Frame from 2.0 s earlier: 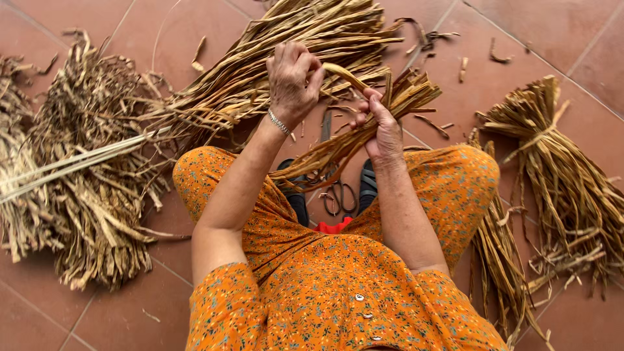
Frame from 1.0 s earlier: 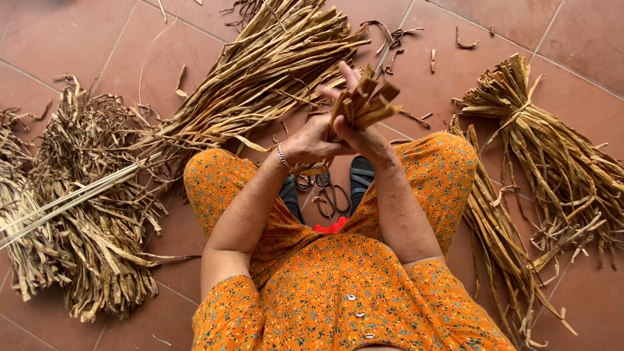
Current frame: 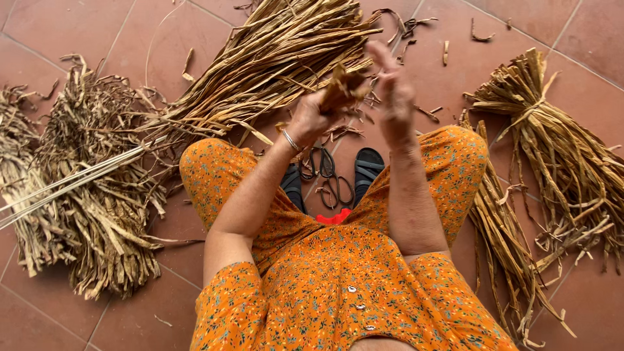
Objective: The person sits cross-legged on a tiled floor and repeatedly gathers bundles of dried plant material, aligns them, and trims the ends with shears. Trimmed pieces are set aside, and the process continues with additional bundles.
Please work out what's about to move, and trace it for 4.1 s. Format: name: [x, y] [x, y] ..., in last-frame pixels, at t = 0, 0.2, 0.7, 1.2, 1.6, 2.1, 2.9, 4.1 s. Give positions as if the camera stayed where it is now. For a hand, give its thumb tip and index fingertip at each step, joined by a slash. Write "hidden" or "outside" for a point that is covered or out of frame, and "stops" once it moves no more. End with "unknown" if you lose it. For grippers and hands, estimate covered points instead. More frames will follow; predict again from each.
bundle of dried stalks: [336, 96] [305, 66] [330, 87] [186, 60] [284, 145] [309, 122] [241, 108] [209, 109]
large black-handled shears: [317, 156] [317, 156] [317, 156] [317, 156] [317, 156] [317, 156] [317, 156] [324, 145]
left hand: [343, 113]/[348, 92] [326, 66]/[329, 61] unknown
right hand: [384, 79]/[372, 47] [370, 85]/[385, 40] [306, 121]/[308, 100] [309, 95]/[324, 90] [320, 103]/[333, 118] [293, 109]/[302, 118] [359, 109]/[366, 105] [331, 173]/[341, 153]

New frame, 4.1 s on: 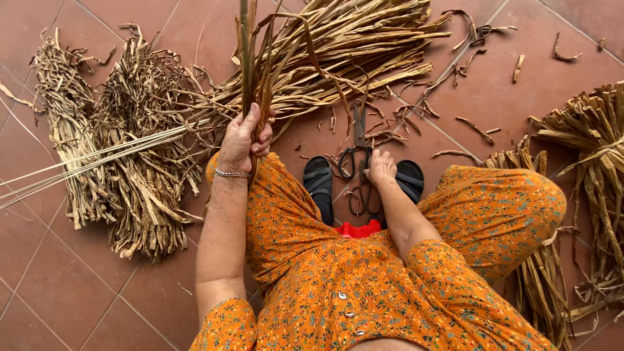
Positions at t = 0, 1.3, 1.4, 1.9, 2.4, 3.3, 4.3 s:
bundle of dried stalks: [252, 98] [266, 108] [268, 105] [273, 101] [272, 92] [282, 102] [304, 117]
large black-handled shears: [360, 146] [362, 156] [356, 172] [357, 178] [382, 184] [402, 178] [475, 203]
left hand: [254, 103]/[273, 114] [267, 92]/[285, 103] [269, 88]/[287, 100] [274, 88]/[293, 101] [276, 88]/[294, 98] [284, 101]/[293, 114] [304, 134]/[309, 140]
right hand: [362, 171]/[375, 151] [363, 154]/[368, 155] [367, 161]/[362, 170] [396, 137]/[351, 144] [406, 149]/[375, 139] [408, 142]/[375, 132] [430, 129]/[404, 120]

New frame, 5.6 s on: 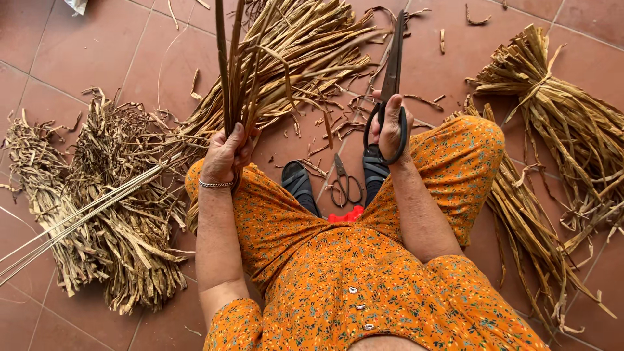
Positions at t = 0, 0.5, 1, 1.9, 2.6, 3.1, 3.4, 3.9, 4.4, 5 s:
bundle of dried stalks: [237, 112] [227, 118] [227, 124] [238, 112] [159, 129] [285, 104] [359, 82] [537, 192] [504, 225] [512, 202]
large black-handled shears: [391, 96] [353, 122] [330, 119] [337, 129] [321, 152] [318, 147] stops
left hand: [238, 124]/[255, 132] [228, 121]/[247, 128] [229, 130]/[248, 137] [257, 127]/[250, 110] [108, 73]/[114, 87] unknown
right hand: [399, 98]/[374, 97] [351, 112]/[345, 125] [343, 111]/[316, 119] [328, 139]/[343, 129] [324, 165]/[327, 162] [277, 81]/[278, 66] [384, 23]/[379, 15] [594, 190]/[579, 182] [544, 217]/[524, 228] [515, 166]/[513, 167]

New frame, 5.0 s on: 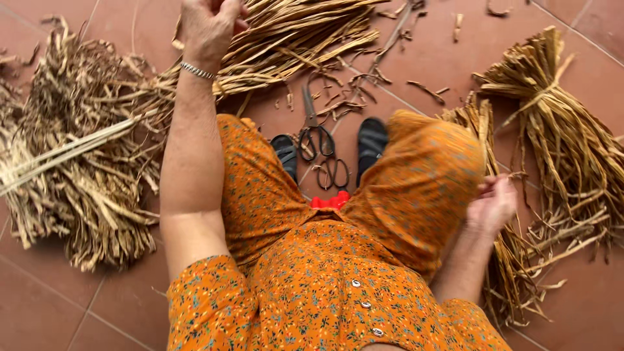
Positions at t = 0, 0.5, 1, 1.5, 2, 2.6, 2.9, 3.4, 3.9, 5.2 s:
bundle of dried stalks: hidden hidden hidden hidden hidden [273, 64] [276, 77] [258, 84] [270, 68] hidden
left hand: outside [266, 59]/[263, 55] [265, 102]/[265, 79] [276, 113]/[274, 103] [273, 113]/[275, 107] [264, 76]/[257, 57] [280, 100]/[266, 67] [247, 117]/[225, 78] [243, 99]/[244, 83] unknown
right hand: [503, 176]/[502, 176] [405, 108]/[407, 96] [356, 146]/[357, 124] [352, 140]/[350, 116] [345, 142]/[339, 118] [345, 140]/[338, 119] [341, 134]/[329, 112] [335, 127]/[323, 104] [334, 128]/[329, 108] [337, 104]/[348, 87]

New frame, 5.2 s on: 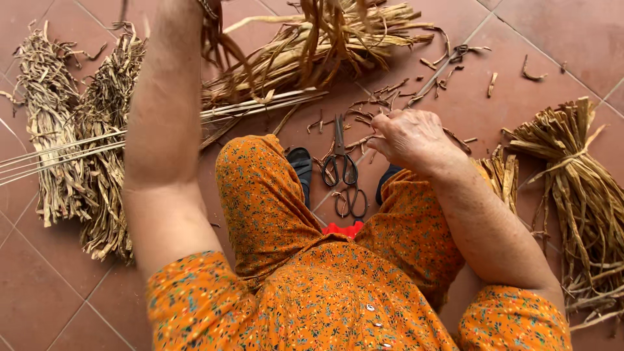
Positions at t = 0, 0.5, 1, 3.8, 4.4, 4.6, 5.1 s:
bundle of dried stalks: hidden hidden outside [296, 101] [355, 96] [356, 99] [347, 81]
small bunch of dried stalks: hidden hidden hidden [451, 113] [497, 30] [500, 41] [540, 36]
right hand: [370, 145]/[382, 132] [345, 151]/[349, 132] [401, 1]/outside [504, 52]/[489, 74] [536, 2]/outside [556, 3]/outside [521, 4]/outside

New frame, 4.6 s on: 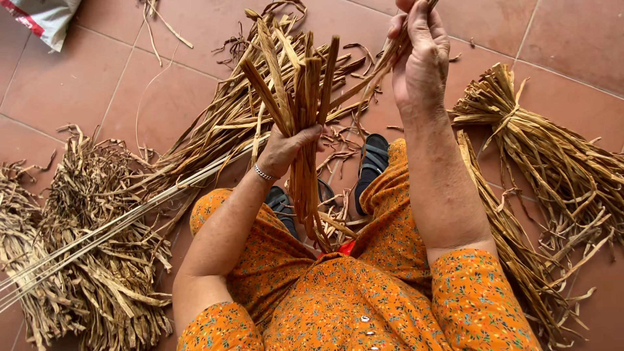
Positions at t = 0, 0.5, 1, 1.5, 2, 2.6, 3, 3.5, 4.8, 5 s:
bundle of dried stalks: [300, 127] [287, 114] [281, 110] [285, 114] [275, 106] [270, 104] [281, 115] [262, 101] [269, 105] [262, 104]
small bunch of dried stalks: [398, 44] [423, 34] [341, 62] [325, 78] [328, 89] [319, 93] [338, 83] [310, 108] [323, 101] [329, 98]
left hand: [316, 126]/[320, 121] [302, 106]/[301, 96] [302, 105]/[299, 94] [300, 102]/[303, 89] [288, 94]/[284, 83] [284, 91]/[288, 88] [300, 110]/[306, 107] [262, 81]/[284, 70] [289, 96]/[294, 81] [286, 97]/[291, 84]
right hand: [426, 4]/[407, 4] [398, 15]/[406, 6] [329, 49]/[323, 54] [313, 64]/[311, 61] [301, 81]/[303, 76] [302, 82]/[305, 78] [324, 59]/[320, 59] [284, 109]/[284, 93] [306, 80]/[304, 78] [318, 67]/[311, 68]

